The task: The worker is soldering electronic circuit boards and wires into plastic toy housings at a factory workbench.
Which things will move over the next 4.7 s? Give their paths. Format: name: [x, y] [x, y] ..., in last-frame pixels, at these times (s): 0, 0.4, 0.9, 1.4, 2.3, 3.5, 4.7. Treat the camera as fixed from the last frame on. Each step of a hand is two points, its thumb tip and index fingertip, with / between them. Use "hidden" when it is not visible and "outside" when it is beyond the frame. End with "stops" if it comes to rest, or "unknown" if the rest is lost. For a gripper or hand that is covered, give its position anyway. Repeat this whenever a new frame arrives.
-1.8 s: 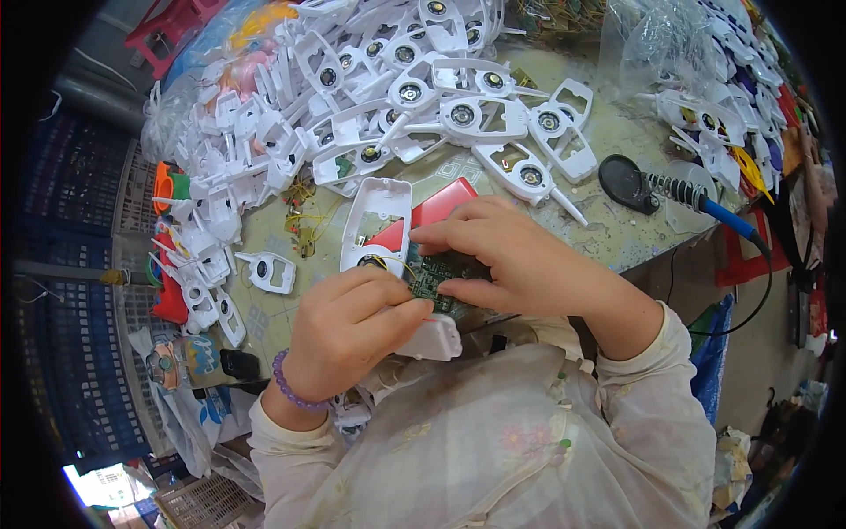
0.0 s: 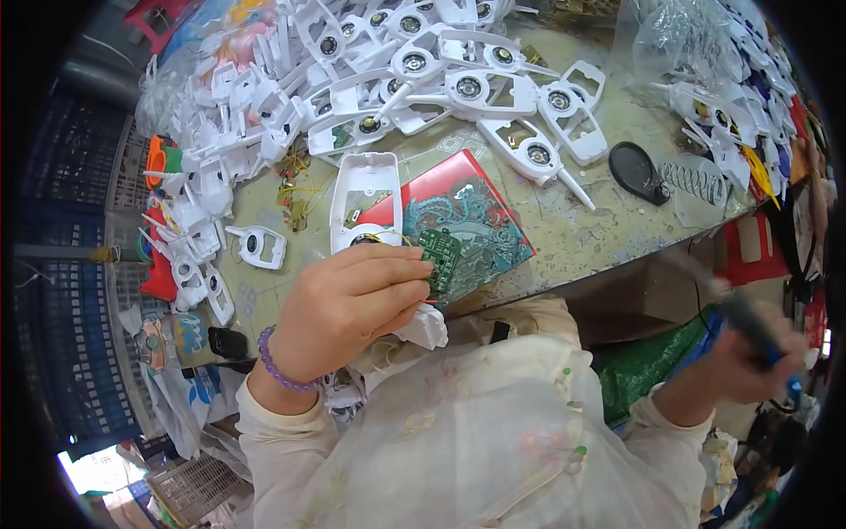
blue and black soldering iron: [747, 321] [569, 366] [554, 363] [550, 358] [569, 348] [468, 194] [485, 201]
left hand: [412, 304]/[419, 286] [407, 304]/[418, 288] [407, 311]/[419, 289] [410, 312]/[420, 293] [409, 314]/[421, 291] [403, 324]/[395, 302] [415, 301]/[416, 286]
right hand: [792, 360]/[778, 350] [596, 442]/[606, 393] [574, 431]/[587, 392] [579, 425]/[588, 385] [606, 414]/[611, 374] [463, 289]/[462, 246] [488, 293]/[483, 238]

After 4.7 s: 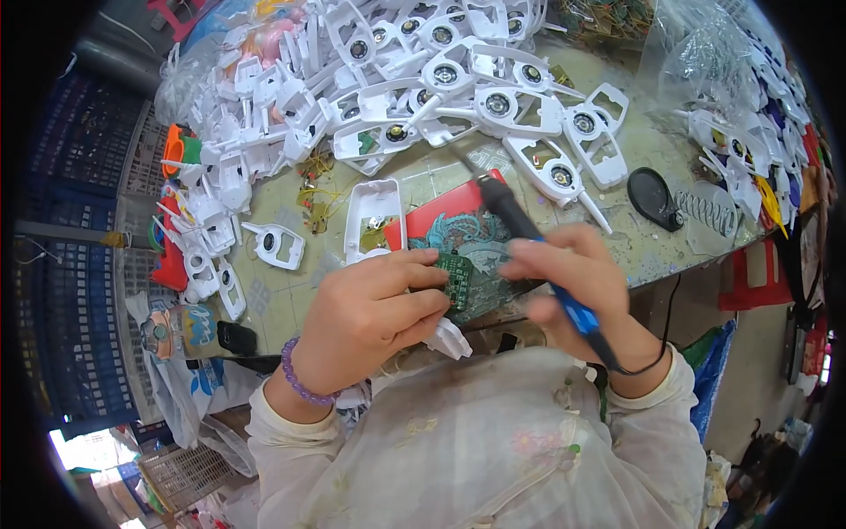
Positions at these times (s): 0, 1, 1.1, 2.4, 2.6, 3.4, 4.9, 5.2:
blue and black soldering iron: [518, 225] [592, 340] [591, 340] [585, 350] [586, 347] [583, 348] [728, 227] [728, 227]
right hand: [508, 309]/[508, 256] [672, 379]/[634, 350] [670, 378]/[632, 351] [651, 389]/[622, 364] [655, 386]/[624, 360] [654, 387]/[621, 362] [551, 318]/[563, 320] [485, 334]/[467, 340]

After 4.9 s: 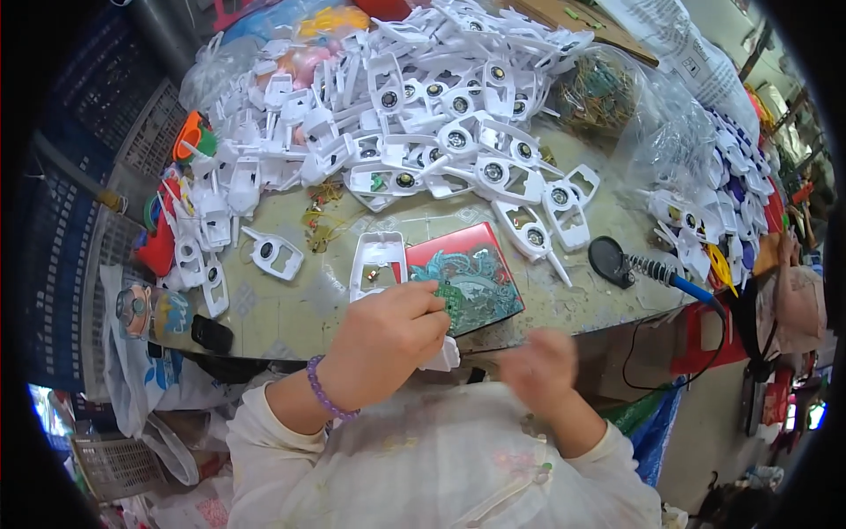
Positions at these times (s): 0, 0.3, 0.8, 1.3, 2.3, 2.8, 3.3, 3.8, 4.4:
white front housing with speaker: [379, 267] [379, 267] [374, 263] [352, 336] hidden hidden hidden hidden hidden
green circuit board: [451, 302] [455, 303] [434, 281] [373, 313] hidden hidden hidden hidden hidden
white back housing with antenna: [443, 354] [436, 360] [433, 361] [295, 293] [343, 396] [261, 431] hidden hidden hidden
white back housing with antenna: hidden hidden hidden hidden hidden hidden hidden [187, 229] [240, 202]
left hand: [435, 333]/[437, 323] [434, 330]/[434, 317] [382, 286]/[373, 243] [310, 299]/[375, 291] [313, 346]/[367, 354] [251, 422]/[257, 416] [274, 411]/[253, 428] [208, 232]/[199, 234] [242, 227]/[229, 223]
right hand: [517, 351]/[529, 349] [461, 358]/[447, 358] [480, 346]/[468, 331] [356, 271]/[342, 250] [388, 366]/[349, 361] [404, 495]/[368, 496] outside [428, 474]/[391, 471] [409, 403]/[386, 387]

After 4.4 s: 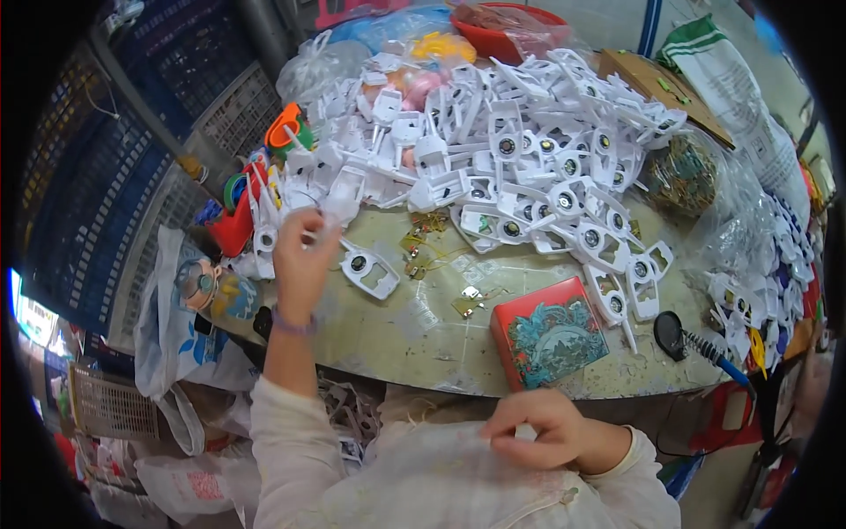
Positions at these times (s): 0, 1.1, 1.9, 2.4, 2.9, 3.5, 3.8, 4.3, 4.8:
white back housing with antenna: [337, 212] [423, 392] [427, 381] [427, 383] [442, 413] [490, 412] [496, 416] [494, 417] [504, 418]
white front housing with speaker: hidden hidden hidden [658, 165] [553, 310] [542, 310] [546, 316] [541, 306] [556, 301]
green circuit board with yellow wires: hidden hidden hidden [673, 127] [586, 234] [559, 323] [559, 331] [565, 350] [564, 345]
left hand: [335, 238]/[320, 230] [405, 355]/[409, 349] [405, 350]/[408, 342] [409, 352]/[409, 342] [440, 380]/[442, 373] [503, 377]/[506, 370] [512, 380]/[512, 378] [511, 379]/[511, 375] [523, 378]/[517, 372]
right hand: [497, 444]/[484, 427] [598, 220]/[601, 207] [622, 224]/[629, 216] [672, 140]/[673, 138] [597, 244]/[584, 233] [565, 354]/[559, 324] [574, 346]/[572, 313] [592, 357]/[569, 359] [588, 339]/[581, 332]

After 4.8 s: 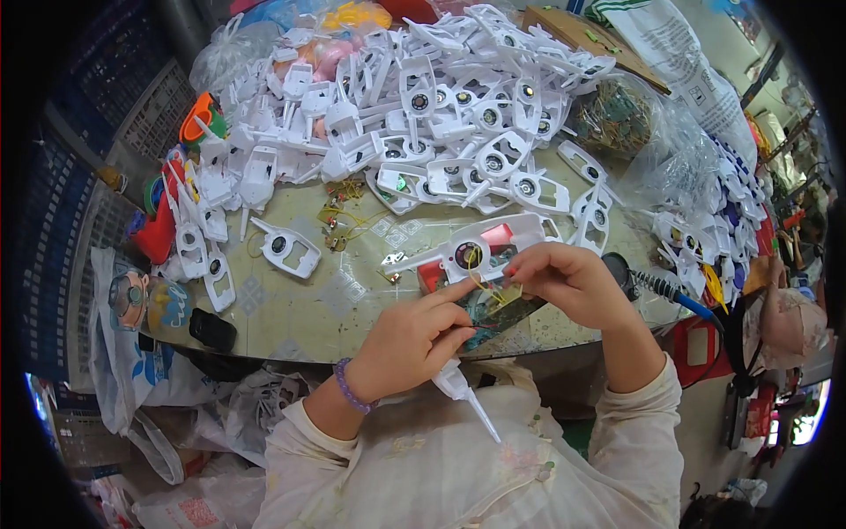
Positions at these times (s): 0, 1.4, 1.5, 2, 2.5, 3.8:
white back housing with antenna: [452, 380] [446, 377] [445, 372] [420, 371] [444, 382] [442, 378]
white front housing with speaker: [486, 250] [484, 257] [482, 258] [477, 260] [477, 260] [470, 256]
green circuit board with yellow wires: [504, 296] [513, 308] [500, 314] [489, 306] [495, 307] [487, 308]
left hand: [465, 335]/[458, 330] [454, 335]/[453, 329] [442, 334]/[444, 330] [421, 326]/[426, 317] [446, 347]/[450, 339] [461, 345]/[470, 331]
right hand: [529, 287]/[519, 280] [532, 296]/[516, 286] [516, 301]/[503, 287] [502, 321]/[488, 300] [479, 358]/[473, 343] [502, 323]/[499, 288]

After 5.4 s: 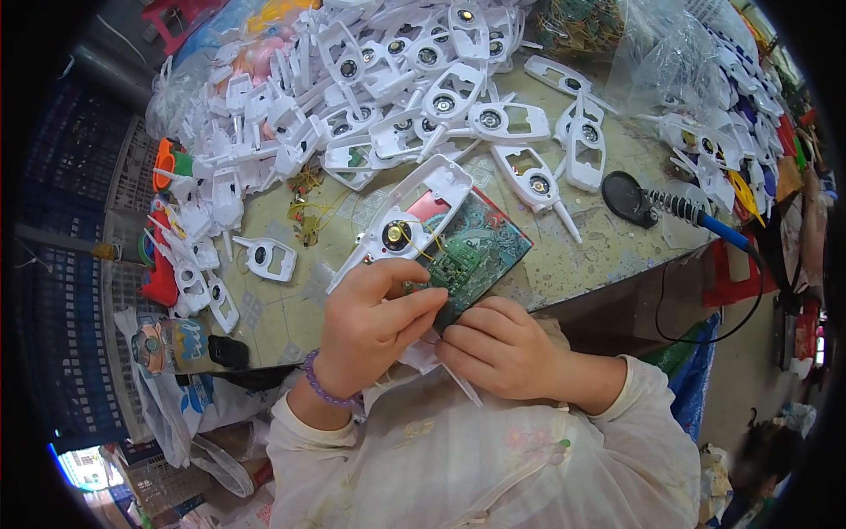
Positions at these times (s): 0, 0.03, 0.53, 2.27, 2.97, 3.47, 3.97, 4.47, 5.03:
blue and black soldering iron: [701, 218] [701, 218] [701, 218] [528, 381] [522, 381] [514, 387] [529, 386] [509, 256] [467, 251]
white back housing with antenna: [423, 356] [422, 355] [432, 347] [433, 337] stops
green circuit board with yellow wires: [453, 264] [454, 264] [460, 270] [464, 270] [462, 269] [461, 269] [461, 268] [463, 271] [441, 282]
right hand: [464, 363]/[454, 347] [465, 362]/[454, 345] [479, 342]/[473, 326] [562, 448]/[581, 415] [552, 444]/[570, 413] [540, 440]/[554, 422] [552, 443]/[570, 420] [513, 342]/[531, 290] [470, 330]/[473, 297]

